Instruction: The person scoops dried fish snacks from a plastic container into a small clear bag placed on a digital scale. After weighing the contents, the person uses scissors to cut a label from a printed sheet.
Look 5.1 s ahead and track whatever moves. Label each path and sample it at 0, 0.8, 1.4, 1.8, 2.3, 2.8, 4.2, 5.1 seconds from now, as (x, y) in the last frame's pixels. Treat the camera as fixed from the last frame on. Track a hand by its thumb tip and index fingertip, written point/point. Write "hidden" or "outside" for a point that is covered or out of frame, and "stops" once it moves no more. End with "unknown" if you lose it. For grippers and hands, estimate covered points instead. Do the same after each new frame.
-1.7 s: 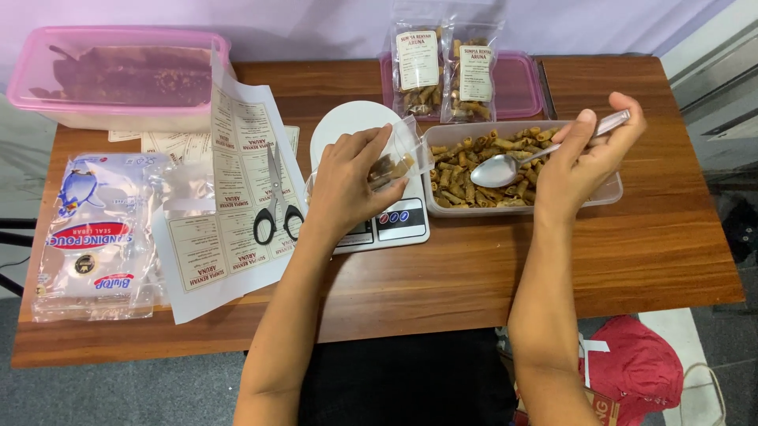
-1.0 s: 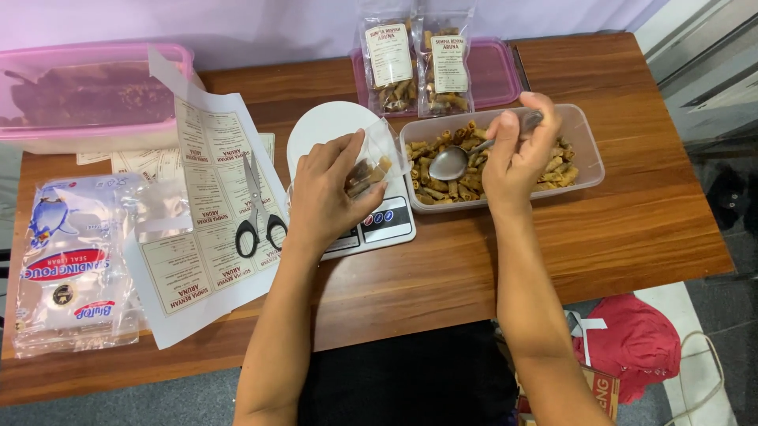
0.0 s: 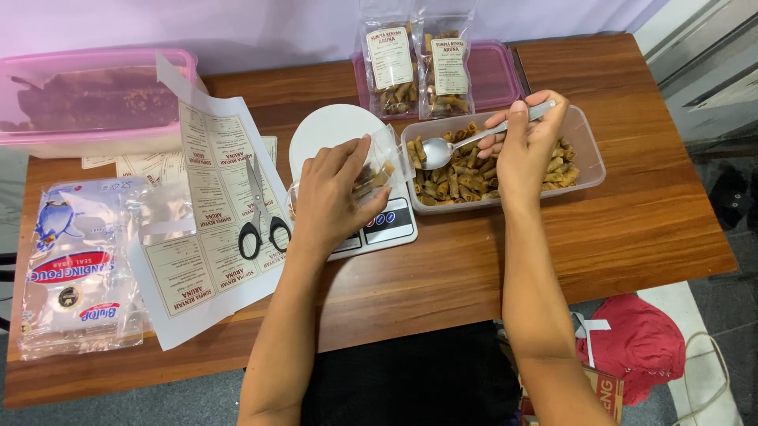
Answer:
metal spoon: (482, 134) (435, 148) (485, 126) (496, 144) (483, 144) (472, 142) (470, 142) (495, 130)
right hand: (525, 104)/(529, 100) (470, 130)/(476, 126) (554, 117)/(560, 114) (523, 108)/(533, 95) (502, 115)/(503, 106) (498, 113)/(497, 109) (500, 111)/(500, 109) (540, 107)/(549, 101)

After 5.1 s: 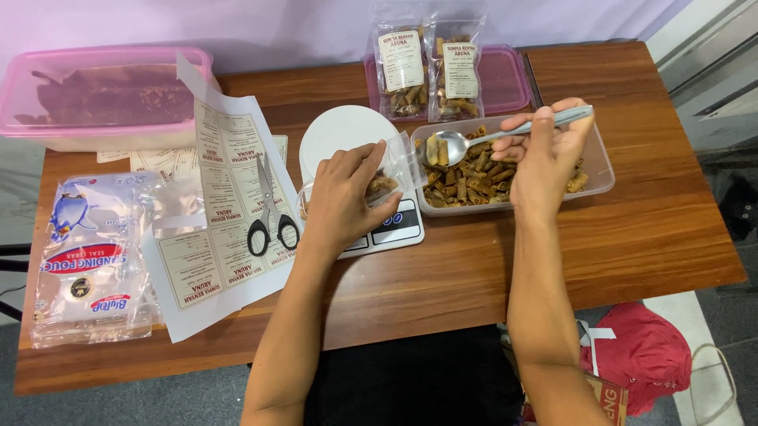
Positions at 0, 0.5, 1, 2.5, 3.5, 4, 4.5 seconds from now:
metal spoon: (506, 134) (439, 155) (449, 147) (500, 141) (481, 141) (495, 138) (484, 153)
left hand: (402, 194)/(384, 144) (394, 190)/(374, 140) stops
right hand: (551, 112)/(560, 106) (463, 142)/(468, 140) (492, 135)/(501, 134) (520, 117)/(531, 113) (513, 116)/(512, 113) (536, 111)/(535, 104) (511, 117)/(507, 113)

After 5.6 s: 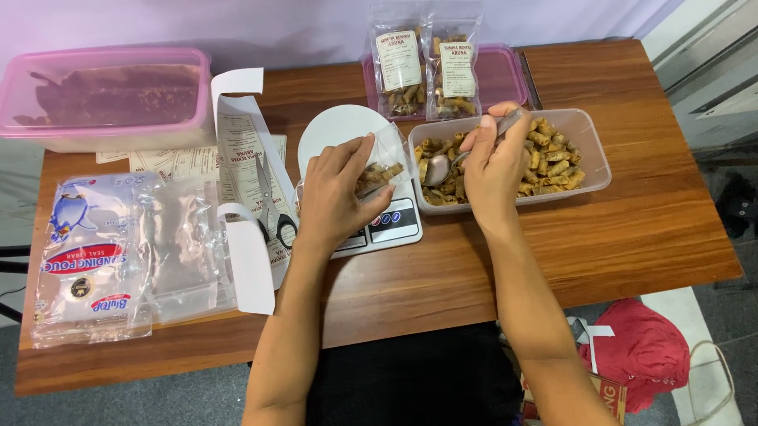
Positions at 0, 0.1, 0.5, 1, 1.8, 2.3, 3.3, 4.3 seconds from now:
metal spoon: (467, 154) (476, 150) (465, 149) (477, 145) (509, 138) (452, 149) (537, 129) (524, 146)
unlabeled clear snack pouch: (364, 174) (363, 174) (364, 173) (365, 174) (370, 179) (372, 178) (367, 170) (315, 156)
left hand: (391, 188)/(371, 136) (391, 188)/(371, 136) (392, 188)/(370, 137) (395, 188)/(373, 137) (399, 194)/(382, 143) (402, 195)/(383, 144) (385, 182)/(363, 130) (332, 170)/(286, 116)
right hand: (494, 120)/(492, 115) (507, 115)/(504, 111) (489, 122)/(486, 117) (507, 115)/(502, 111) (550, 107)/(548, 101) (477, 128)/(477, 123) (571, 124)/(565, 128) (363, 228)/(372, 157)

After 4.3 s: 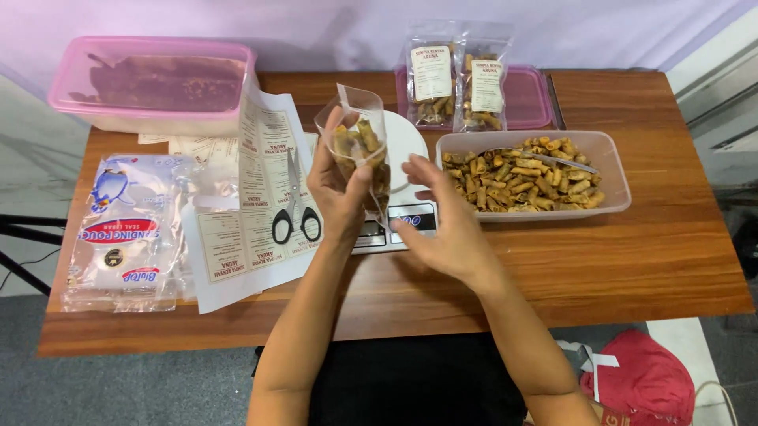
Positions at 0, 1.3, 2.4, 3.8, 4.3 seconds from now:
unlabeled clear snack pouch: (359, 150) (408, 177) (422, 190) (424, 189) (433, 183)
left hand: (374, 165)/(336, 111) (433, 156)/(429, 136) (429, 156)/(429, 152) (415, 157)/(417, 152) (451, 210)/(442, 172)
right hand: (396, 223)/(412, 156) (427, 165)/(408, 140) (439, 160)/(430, 160) (449, 154)/(430, 153) (446, 155)/(447, 152)

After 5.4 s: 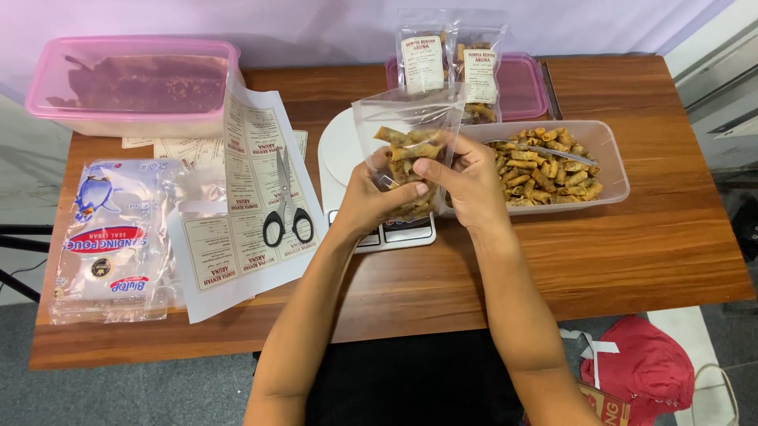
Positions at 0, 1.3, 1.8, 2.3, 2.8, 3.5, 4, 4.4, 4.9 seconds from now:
unlabeled clear snack pouch: (410, 155) (417, 168) (398, 184) (422, 164) (378, 137) (402, 154) (430, 170) (405, 189) (398, 188)
left hand: (434, 187)/(420, 155) (427, 185)/(419, 166) (387, 156)/(389, 156) (433, 191)/(423, 169) (400, 156)/(391, 141) (414, 167)/(404, 152) (434, 187)/(424, 173) (397, 162)/(392, 164) (390, 155)/(387, 156)
right hand: (412, 161)/(419, 138) (417, 158)/(422, 142) (405, 162)/(407, 149) (438, 136)/(438, 136) (383, 193)/(390, 155) (409, 156)/(409, 147) (425, 155)/(429, 147) (396, 169)/(402, 159) (405, 164)/(408, 159)

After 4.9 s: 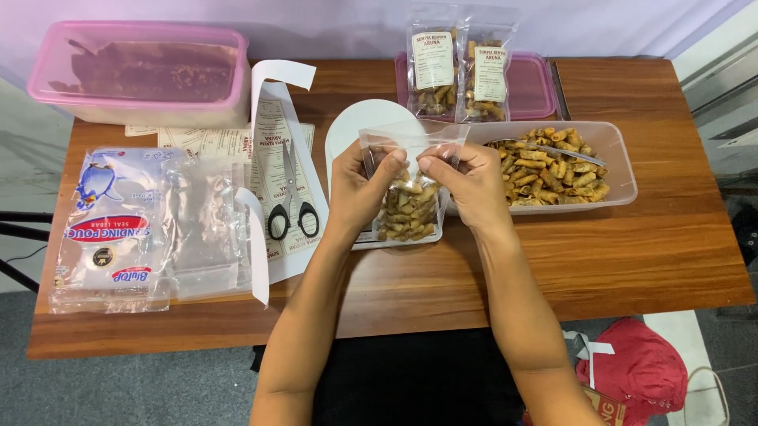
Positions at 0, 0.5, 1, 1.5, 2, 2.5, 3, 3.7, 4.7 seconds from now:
unlabeled clear snack pouch: (410, 185) (418, 153) (357, 123) (325, 113) (326, 120) (334, 122) (364, 124) (375, 125) (363, 141)
left hand: (403, 151)/(400, 153) (436, 173)/(415, 173) (346, 123)/(352, 121) (313, 118)/(312, 103) (308, 125)/(310, 114) (300, 121)/(313, 116) (308, 128)/(303, 109) (317, 132)/(300, 116) (304, 140)/(305, 137)
right hand: (417, 161)/(420, 156) (430, 143)/(437, 114) (405, 172)/(411, 142) (408, 225)/(393, 214) (417, 227)/(395, 213) (397, 184)/(414, 142) (417, 155)/(428, 124) (434, 147)/(447, 135) (420, 167)/(423, 134)

